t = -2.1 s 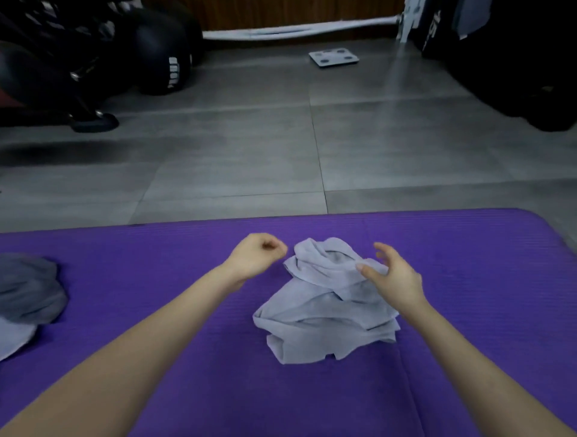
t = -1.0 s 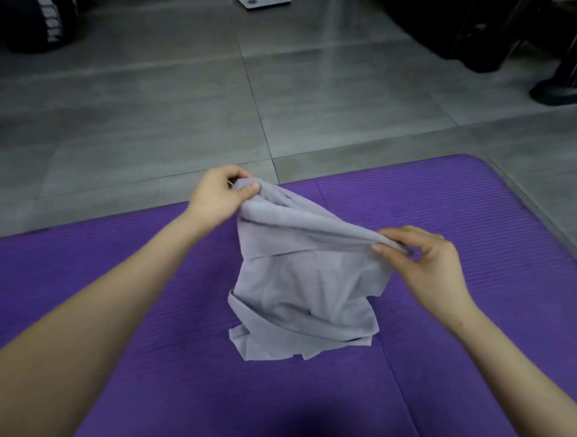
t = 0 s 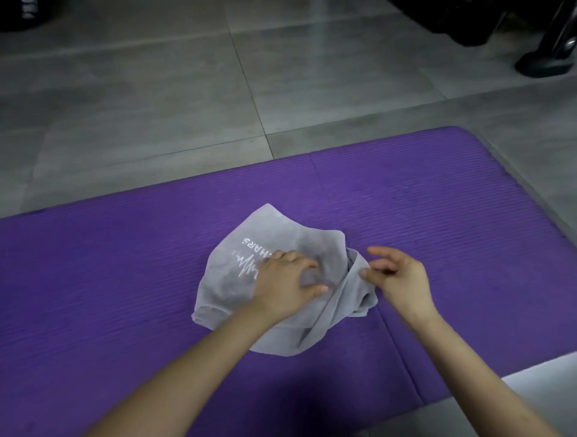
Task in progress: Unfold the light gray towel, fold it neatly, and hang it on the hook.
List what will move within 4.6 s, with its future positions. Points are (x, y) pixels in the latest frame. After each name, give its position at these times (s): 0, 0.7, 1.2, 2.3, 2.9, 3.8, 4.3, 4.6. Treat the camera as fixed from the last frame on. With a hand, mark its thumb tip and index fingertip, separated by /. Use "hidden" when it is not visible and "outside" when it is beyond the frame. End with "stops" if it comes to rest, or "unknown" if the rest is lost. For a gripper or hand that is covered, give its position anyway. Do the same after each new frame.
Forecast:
light gray towel: (288, 275) (304, 284) (322, 295) (337, 283) (325, 291) (348, 282) (271, 291) (185, 278)
left hand: (330, 284)/(318, 263) (216, 218)/(207, 225) (335, 254)/(329, 244) (329, 274)/(327, 276) (345, 259)/(346, 249) (365, 80)/(350, 138) (251, 70)/(252, 64) outside
right hand: (361, 273)/(365, 252) (394, 302)/(384, 271) (386, 275)/(388, 270) (429, 290)/(428, 282) (389, 267)/(392, 259) (409, 59)/(406, 96) (323, 111)/(336, 156) (247, 22)/outside

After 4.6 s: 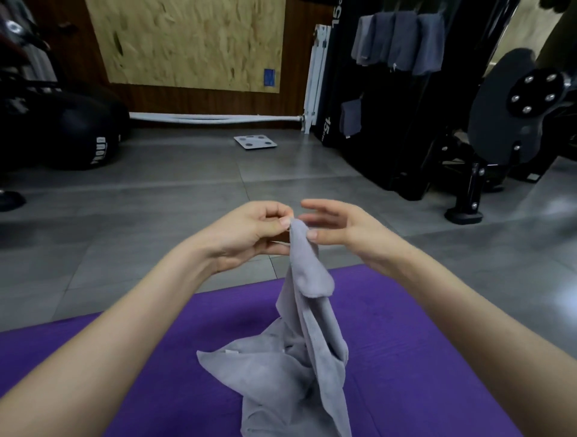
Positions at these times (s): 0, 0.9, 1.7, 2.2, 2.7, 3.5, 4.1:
light gray towel: (302, 351) (208, 297) (240, 312) (248, 321) (264, 339) (251, 335) (235, 321)
left hand: (293, 222)/(294, 223) (153, 154)/(151, 160) (219, 198)/(211, 206) (169, 239)/(163, 233) (266, 243)/(267, 210) (273, 235)/(264, 214) (240, 189)/(237, 188)
right hand: (305, 241)/(297, 209) (234, 229)/(237, 230) (248, 271)/(250, 261) (301, 241)/(304, 233) (285, 240)/(280, 215) (262, 221)/(259, 217) (266, 289)/(267, 286)

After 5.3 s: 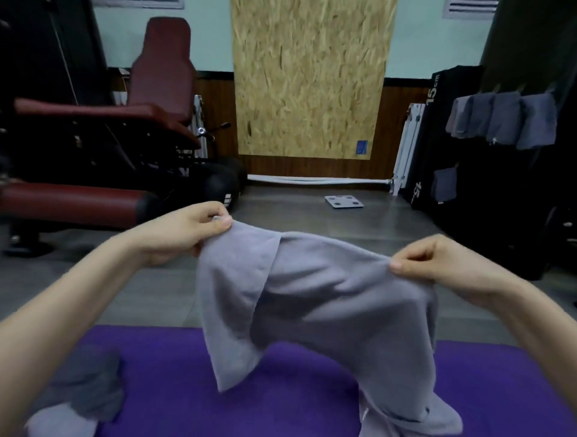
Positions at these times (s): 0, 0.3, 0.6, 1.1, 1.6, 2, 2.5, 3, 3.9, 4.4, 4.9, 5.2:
light gray towel: (338, 311) (271, 389) outside outside outside outside outside (328, 436) (337, 431) outside outside outside
left hand: (235, 218)/(228, 229) (191, 260)/(181, 272) (177, 330)/(169, 337) (200, 342)/(197, 338) (319, 384)/(320, 380) (345, 394)/(344, 390) (356, 419)/(347, 411) (341, 383)/(341, 363) outside outside (419, 415)/(407, 400) (420, 408)/(407, 385)
right hand: (386, 265)/(383, 276) (328, 314)/(340, 330) (281, 352)/(286, 358) (309, 353)/(309, 352) (373, 412)/(380, 393) outside (393, 419)/(391, 406) (462, 344)/(464, 339) outside outside (484, 416)/(489, 402) (474, 402)/(475, 386)

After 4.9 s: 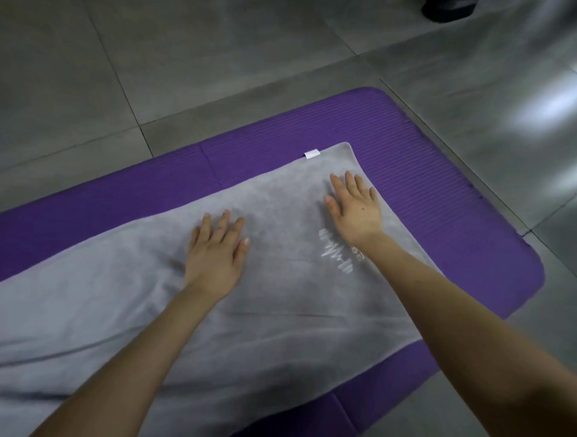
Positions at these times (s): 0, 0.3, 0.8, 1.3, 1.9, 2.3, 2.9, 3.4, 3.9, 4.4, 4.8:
light gray towel: (198, 311) (224, 298) (207, 296) (207, 296) (175, 317) (145, 340) (69, 382) outside (65, 379) (60, 382) (49, 404)
left hand: (247, 240)/(240, 219) (253, 224)/(240, 199) (202, 258)/(204, 249) outside outside outside outside outside outside outside outside
right hand: (328, 195)/(334, 173) (320, 179)/(321, 160) (304, 213)/(303, 188) outside/(195, 433) outside outside outside outside (19, 404)/(36, 351) (20, 403)/(33, 353) (24, 403)/(36, 350)

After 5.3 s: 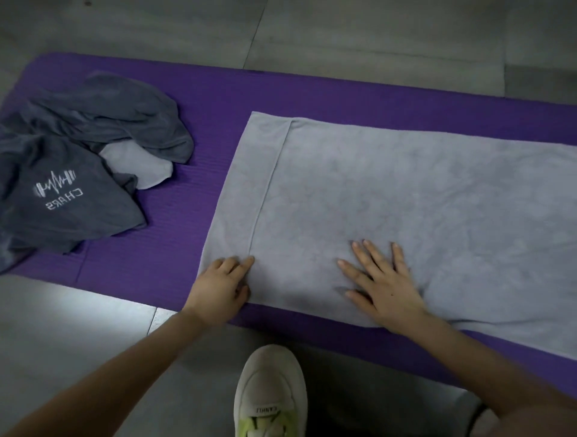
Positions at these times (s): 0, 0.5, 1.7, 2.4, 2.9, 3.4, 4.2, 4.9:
light gray towel: (424, 230) (444, 234) (500, 233) (535, 239) (532, 235) (433, 233) (428, 236) (408, 244)
left hand: (246, 288)/(247, 268) (382, 265)/(384, 261) outside/(559, 283) outside (572, 252)/outside (545, 258)/(543, 263) (573, 265)/outside (491, 166)/(481, 165)
right hand: (347, 286)/(343, 257) (530, 312)/(521, 305) outside outside outside outside outside outside

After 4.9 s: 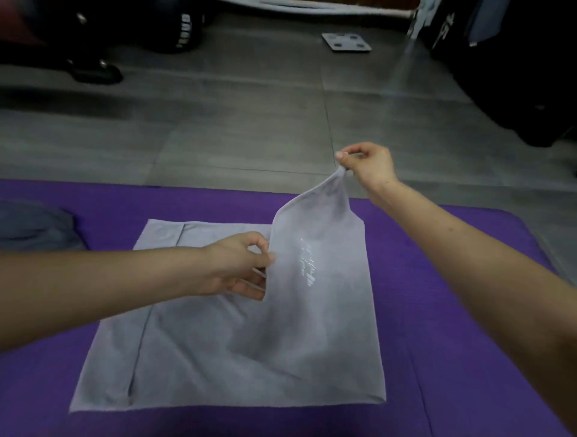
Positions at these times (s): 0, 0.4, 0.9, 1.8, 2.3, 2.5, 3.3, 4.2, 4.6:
light gray towel: (261, 315) (217, 311) (219, 312) (208, 309) (213, 304) (213, 304) (212, 301) (206, 315) (210, 316)
left hand: (279, 255)/(270, 256) (124, 286)/(117, 293) (120, 343)/(116, 343) (77, 382)/(78, 366) (207, 342)/(217, 330) (217, 361)/(226, 334) (201, 347)/(204, 332) (179, 319)/(182, 318) (199, 321)/(190, 323)
right hand: (334, 156)/(340, 156) (191, 154)/(195, 156) (164, 219)/(163, 216) (166, 235)/(154, 214) (308, 314)/(318, 311) (325, 358)/(341, 367) (249, 336)/(258, 309) (209, 232)/(224, 231) (222, 230)/(225, 232)

